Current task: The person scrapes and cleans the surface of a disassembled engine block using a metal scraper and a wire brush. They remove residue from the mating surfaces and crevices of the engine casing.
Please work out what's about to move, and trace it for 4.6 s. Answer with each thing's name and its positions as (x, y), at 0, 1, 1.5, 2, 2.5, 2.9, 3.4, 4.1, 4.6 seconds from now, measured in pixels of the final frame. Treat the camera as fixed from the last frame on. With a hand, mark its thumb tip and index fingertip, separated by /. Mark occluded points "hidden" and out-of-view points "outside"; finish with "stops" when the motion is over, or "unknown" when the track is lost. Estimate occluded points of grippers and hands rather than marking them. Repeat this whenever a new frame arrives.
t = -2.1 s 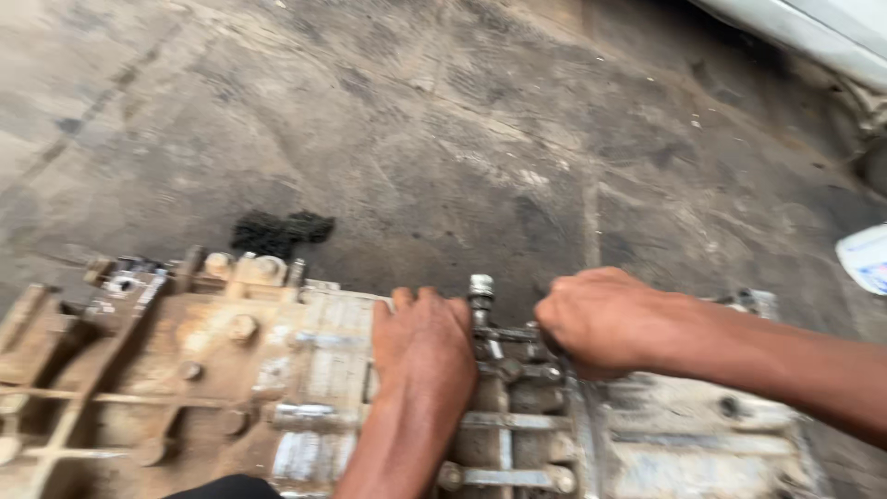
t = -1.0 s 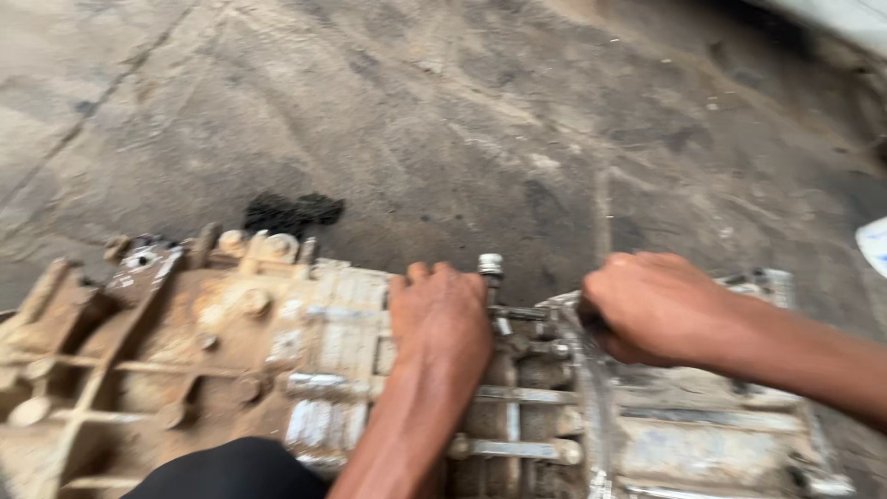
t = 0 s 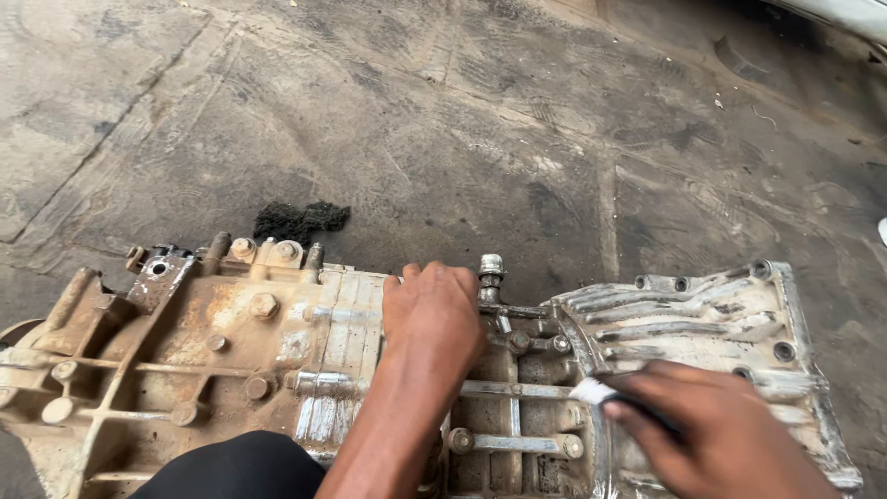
flat metal scraper blade: (599, 394) (555, 407) (514, 420) (469, 398) (458, 403) (449, 406) (479, 351) (432, 296) (450, 369)
left hand: (455, 313)/(461, 300) (498, 269)/(471, 255) (499, 269)/(473, 257) (440, 180)/(422, 195) (438, 189)/(433, 204) (439, 182)/(433, 194) (450, 235)/(436, 259) (457, 307)/(409, 307) (449, 362)/(412, 382)
right hand: (628, 431)/(624, 412) (556, 438)/(570, 413) (528, 451)/(542, 412) (480, 419)/(479, 396) (445, 401)/(453, 384) (440, 394)/(443, 376) (487, 356)/(496, 350) (740, 408)/(741, 385) (768, 409)/(768, 393)

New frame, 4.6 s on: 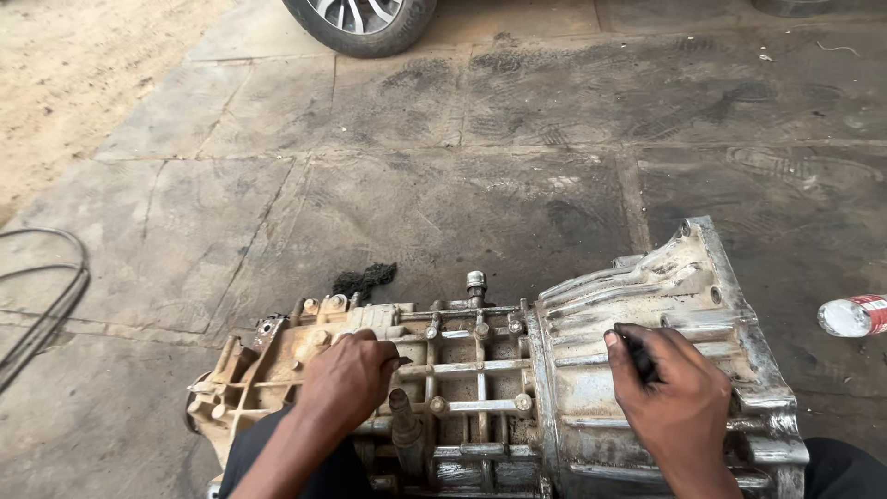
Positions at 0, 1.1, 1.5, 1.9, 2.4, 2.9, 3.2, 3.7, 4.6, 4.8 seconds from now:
flat metal scraper blade: (402, 362) hidden hidden hidden hidden hidden hidden (386, 377) (398, 332) (403, 326)
left hand: (395, 356)/(379, 375) (383, 364)/(380, 363) (398, 370)/(385, 375) (396, 370)/(381, 365) (388, 368)/(378, 374) (400, 367)/(394, 370) (395, 368)/(390, 363) (389, 337)/(389, 329) (366, 320)/(375, 338) (367, 329)/(378, 345)
right hand: (612, 341)/(621, 330) (611, 352)/(615, 335) (614, 351)/(620, 334) (606, 352)/(614, 336) (607, 353)/(613, 339) (606, 352)/(611, 336) stops

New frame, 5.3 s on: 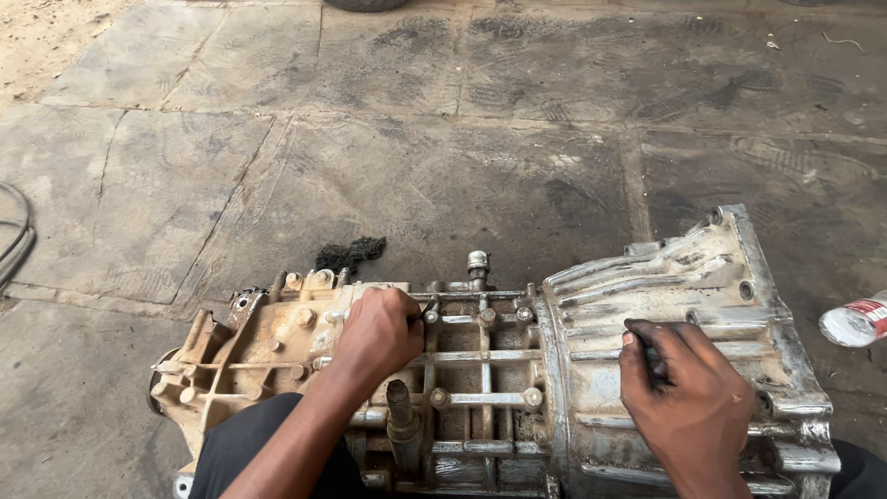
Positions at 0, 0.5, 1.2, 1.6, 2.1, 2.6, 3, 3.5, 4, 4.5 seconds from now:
flat metal scraper blade: (425, 306) (417, 323) (392, 330) (377, 334) (394, 325) (407, 323) (418, 321) (396, 319) hidden hidden
left hand: (409, 315)/(416, 317) (376, 318)/(382, 330) (410, 348)/(404, 357) (372, 346)/(372, 341) (374, 333)/(380, 337) (387, 334)/(395, 338) (395, 332)/(402, 325) (389, 332)/(388, 326) (400, 330)/(390, 337) (385, 334)/(392, 328)

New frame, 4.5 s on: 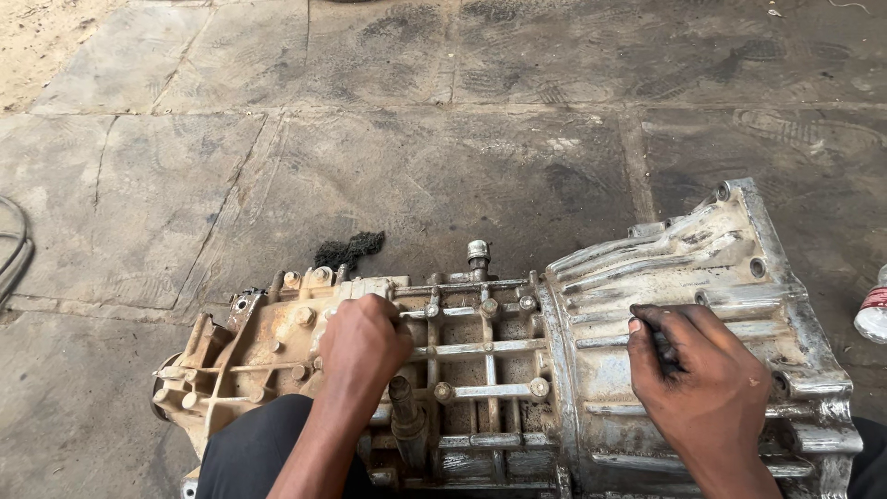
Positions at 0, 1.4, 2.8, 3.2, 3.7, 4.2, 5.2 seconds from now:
flat metal scraper blade: hidden (398, 312) (418, 317) hidden hidden hidden hidden
left hand: (384, 331)/(391, 325) (386, 329)/(388, 330) (403, 329)/(406, 322) (398, 319)/(400, 325) (397, 327)/(395, 331) (389, 315)/(390, 323) (389, 325)/(393, 337)

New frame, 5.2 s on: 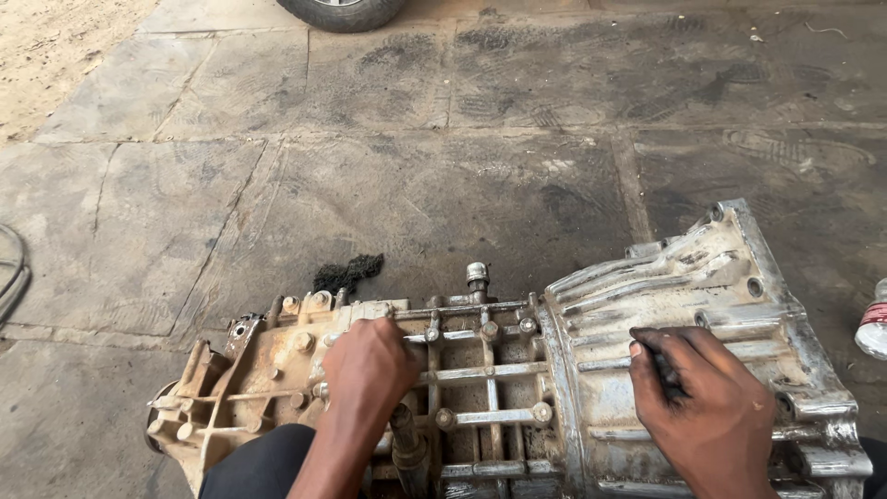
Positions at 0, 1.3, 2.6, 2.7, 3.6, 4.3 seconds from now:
left hand: (384, 347)/(388, 359) (399, 351)/(400, 360) (396, 355)/(401, 360) (404, 356)/(403, 360) (400, 353)/(406, 365) (394, 360)/(398, 370)

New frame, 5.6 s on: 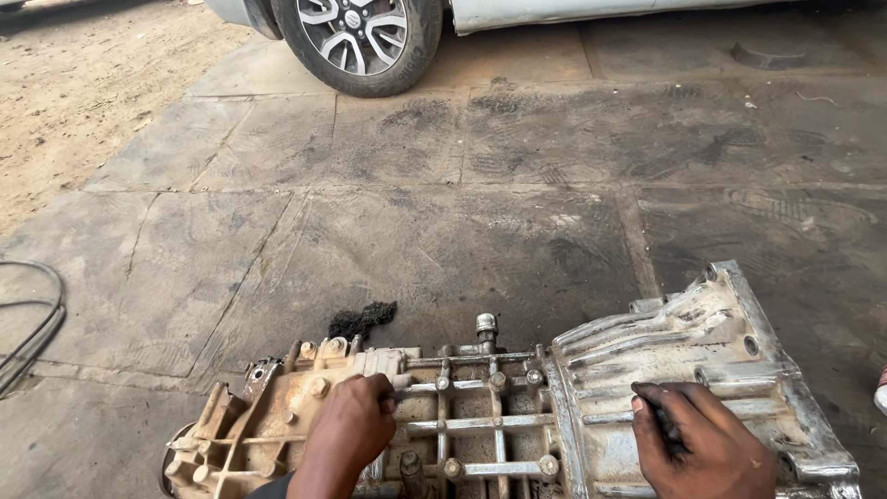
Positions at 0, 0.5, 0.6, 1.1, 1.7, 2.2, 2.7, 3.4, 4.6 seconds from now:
flat metal scraper blade: hidden hidden (402, 388) (412, 382) (424, 373) (383, 348) (405, 362) (416, 354) (426, 382)
left hand: (382, 396)/(390, 401) (376, 400)/(386, 405) (373, 402)/(384, 402) (388, 399)/(394, 396) (403, 380)/(407, 380) (405, 347)/(393, 336) (387, 402)/(396, 390) (398, 382)/(405, 379) (406, 388)/(418, 377)

